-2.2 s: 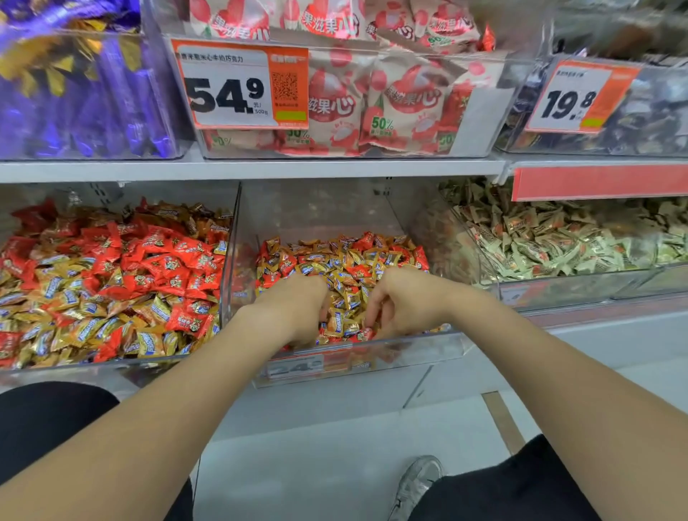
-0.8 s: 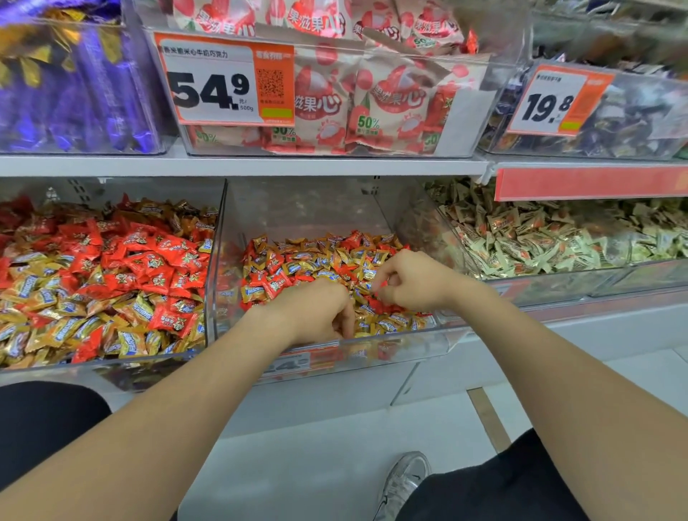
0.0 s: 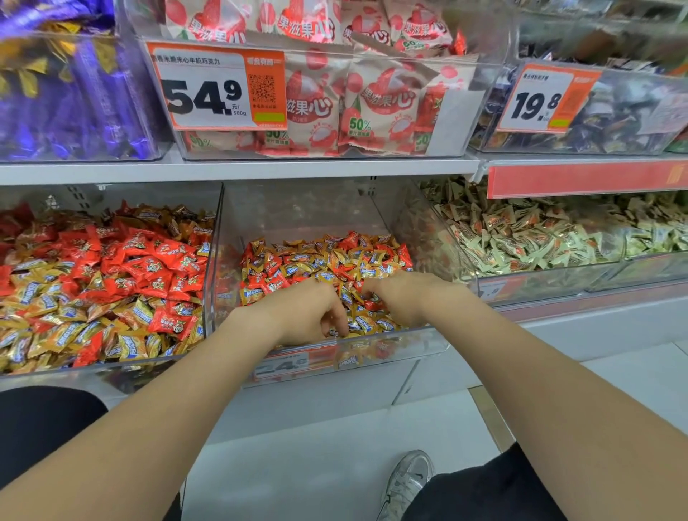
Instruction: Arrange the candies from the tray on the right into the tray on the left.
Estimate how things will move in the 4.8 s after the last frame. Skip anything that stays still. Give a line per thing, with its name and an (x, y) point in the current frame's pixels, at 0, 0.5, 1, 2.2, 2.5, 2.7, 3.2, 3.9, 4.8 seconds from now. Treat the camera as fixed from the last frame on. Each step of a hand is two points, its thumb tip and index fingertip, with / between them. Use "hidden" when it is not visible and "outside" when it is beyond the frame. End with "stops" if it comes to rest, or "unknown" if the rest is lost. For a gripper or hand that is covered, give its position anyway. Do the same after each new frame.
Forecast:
handful of red wrapped candies: (376, 284) (373, 284) (387, 294) (339, 288) (322, 255) (267, 243) (155, 252) hidden hidden
left hand: (312, 326)/(342, 337) (341, 300)/(334, 297) (338, 296)/(351, 265) (316, 273)/(303, 265) (300, 254)/(289, 262) (213, 242)/(229, 248) (100, 263)/(123, 211) (303, 326)/(296, 315) (324, 300)/(327, 288)
right hand: (397, 302)/(364, 293) (369, 287)/(381, 297) (370, 281)/(378, 302) (311, 261)/(319, 284) (307, 241)/(304, 257) (252, 229)/(242, 241) (154, 260)/(134, 223) (387, 325)/(392, 324) (369, 296)/(370, 281)

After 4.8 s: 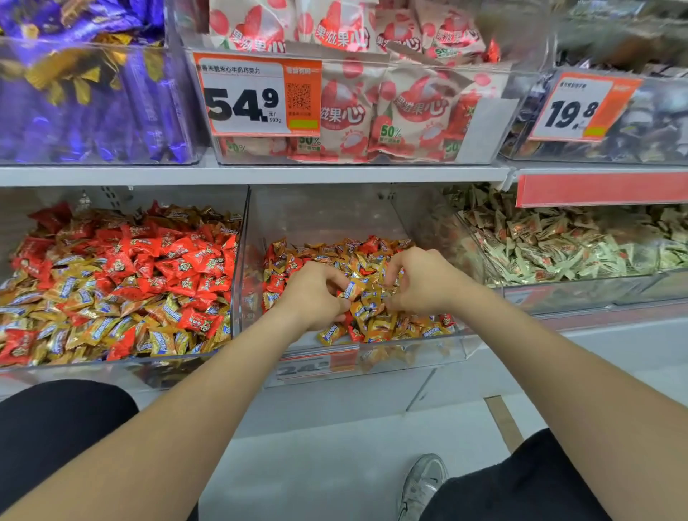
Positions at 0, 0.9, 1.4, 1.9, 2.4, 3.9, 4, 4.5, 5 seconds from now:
handful of red wrapped candies: hidden hidden hidden (371, 300) hidden (397, 272) (400, 274) (387, 228) (385, 250)
left hand: (345, 304)/(348, 292) (336, 317)/(343, 308) (354, 345)/(354, 318) (312, 309)/(314, 320) (324, 336)/(306, 319) (304, 324)/(309, 318) (311, 317)/(309, 306) (302, 314)/(288, 279) (331, 302)/(310, 287)
right hand: (390, 301)/(391, 287) (396, 305)/(396, 295) (393, 334)/(389, 332) (364, 316)/(349, 325) (355, 328)/(369, 330) (395, 259)/(363, 257) (397, 263)/(368, 257) (385, 230)/(381, 228) (378, 256)/(376, 263)

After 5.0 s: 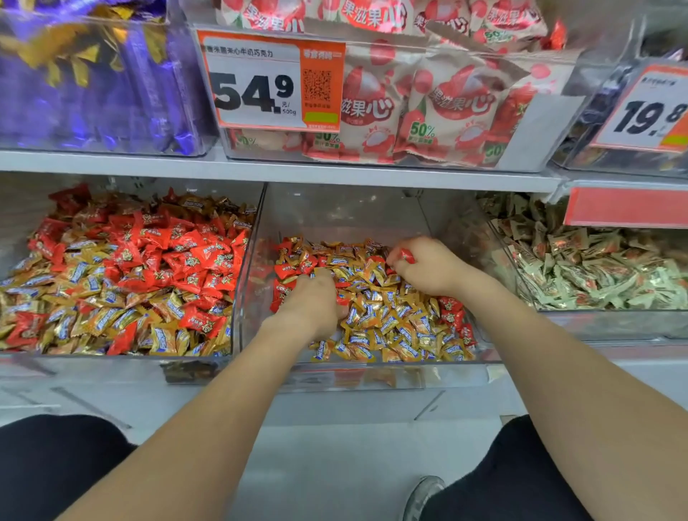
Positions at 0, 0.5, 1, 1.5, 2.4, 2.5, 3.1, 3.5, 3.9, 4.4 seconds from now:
handful of red wrapped candies: (406, 256) (410, 245) (393, 269) (412, 263) (436, 249) (432, 255) (413, 293) (419, 275) (423, 264) (355, 275)
small bunch of red wrapped candies: hidden hidden hidden hidden hidden hidden (326, 271) (323, 267) (319, 262) (314, 255)
left hand: (343, 307)/(322, 288) (330, 288)/(321, 281) (325, 308)/(315, 288) (334, 281)/(333, 285) (360, 312)/(353, 286) (360, 320)/(350, 290) (330, 268)/(338, 276) (336, 298)/(321, 295) (333, 308)/(329, 298) (337, 258)/(352, 247)
right hand: (398, 261)/(395, 268) (409, 248)/(399, 255) (398, 289)/(388, 261) (409, 262)/(397, 265) (413, 245)/(417, 253) (414, 251)/(408, 261) (395, 317)/(403, 301) (395, 278)/(407, 281) (407, 271)/(415, 285) (338, 246)/(333, 264)

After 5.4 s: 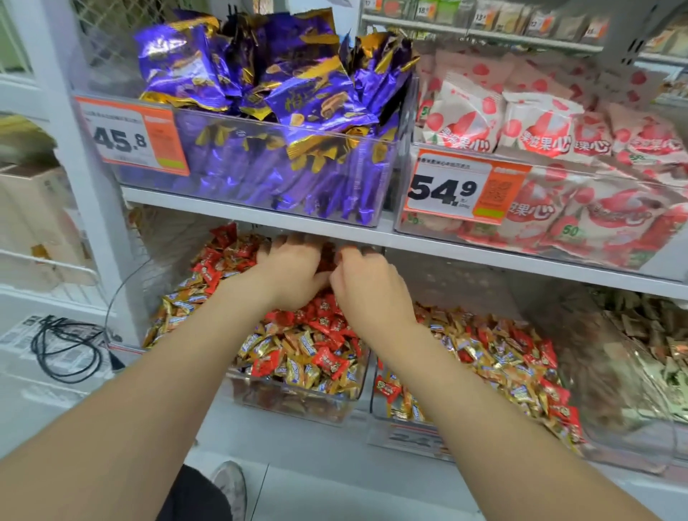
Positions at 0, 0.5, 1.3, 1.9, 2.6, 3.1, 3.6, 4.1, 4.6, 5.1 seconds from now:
handful of red wrapped candies: hidden hidden hidden (525, 379) (531, 352) (526, 342) (522, 333) (527, 343) (531, 352) (536, 362)
left hand: (330, 276)/(322, 236) (401, 304)/(394, 315) (429, 397)/(432, 387) (466, 405)/(448, 369) (439, 360)/(444, 369) (457, 342)/(451, 368) (438, 357)/(453, 355) (429, 362)/(455, 348) (434, 369)/(443, 346) (419, 360)/(433, 359)
right hand: (345, 268)/(344, 257) (402, 288)/(390, 286) (586, 428)/(540, 384) (517, 396)/(500, 371) (509, 349)/(518, 371) (464, 358)/(462, 346) (505, 329)/(535, 359) (557, 345)/(558, 345) (536, 376)/(530, 357) (508, 353)/(498, 348)

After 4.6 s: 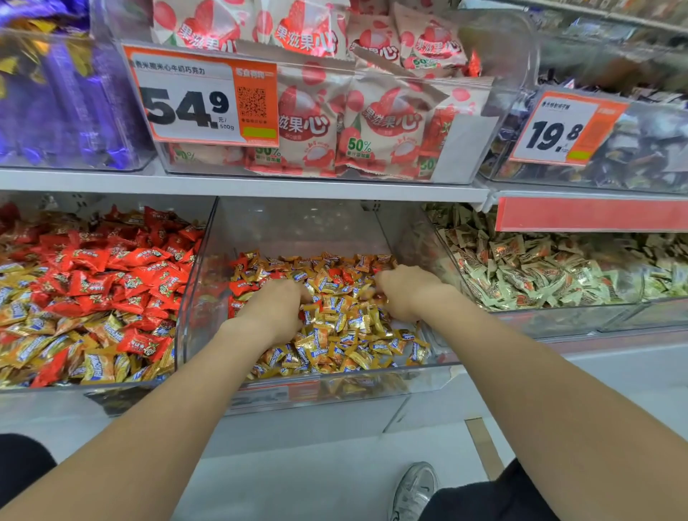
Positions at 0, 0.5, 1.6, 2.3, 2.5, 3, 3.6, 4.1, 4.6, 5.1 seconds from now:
handful of red wrapped candies: (375, 282) (380, 291) (385, 310) (390, 285) (388, 282) (397, 266) (364, 261) (328, 256) (132, 254) (125, 258)
small bunch of red wrapped candies: hidden hidden hidden hidden hidden (341, 264) (322, 275) (298, 235) (201, 244) (107, 252)
left hand: (297, 321)/(307, 296) (280, 316)/(295, 311) (342, 261)/(327, 290) (331, 290)/(337, 285) (318, 290)/(333, 288) (333, 269)/(336, 274) (313, 281)/(315, 291) (293, 245)/(295, 257) (89, 223)/(68, 230) (98, 264)/(93, 216)
right hand: (391, 303)/(387, 287) (353, 288)/(348, 286) (379, 326)/(379, 320) (384, 296)/(381, 289) (381, 287)/(383, 295) (386, 269)/(387, 281) (394, 298)/(391, 290) (304, 242)/(295, 240) (112, 259)/(106, 252) (86, 281)/(91, 222)

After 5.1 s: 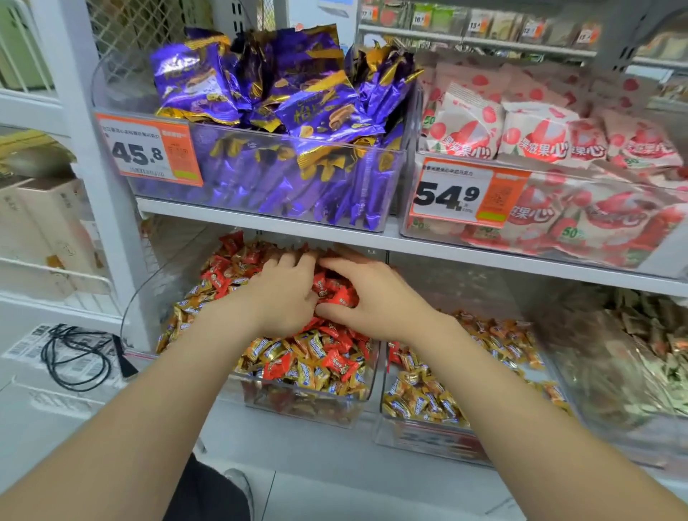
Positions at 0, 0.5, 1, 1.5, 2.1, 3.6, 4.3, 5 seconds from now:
handful of red wrapped candies: hidden hidden hidden hidden hidden (504, 337) (480, 344) (472, 323)
left hand: (313, 293)/(310, 254) (452, 365)/(455, 366) (433, 377)/(402, 345) (418, 371)/(421, 358) (462, 365)/(427, 344) (428, 355)/(408, 338) (442, 337)/(446, 350) (425, 293)/(421, 310)
right hand: (316, 306)/(316, 260) (449, 329)/(437, 327) (452, 364)/(449, 334) (445, 356)/(416, 339) (474, 347)/(471, 339) (489, 337)/(487, 350) (471, 350)/(480, 353) (442, 306)/(436, 300)

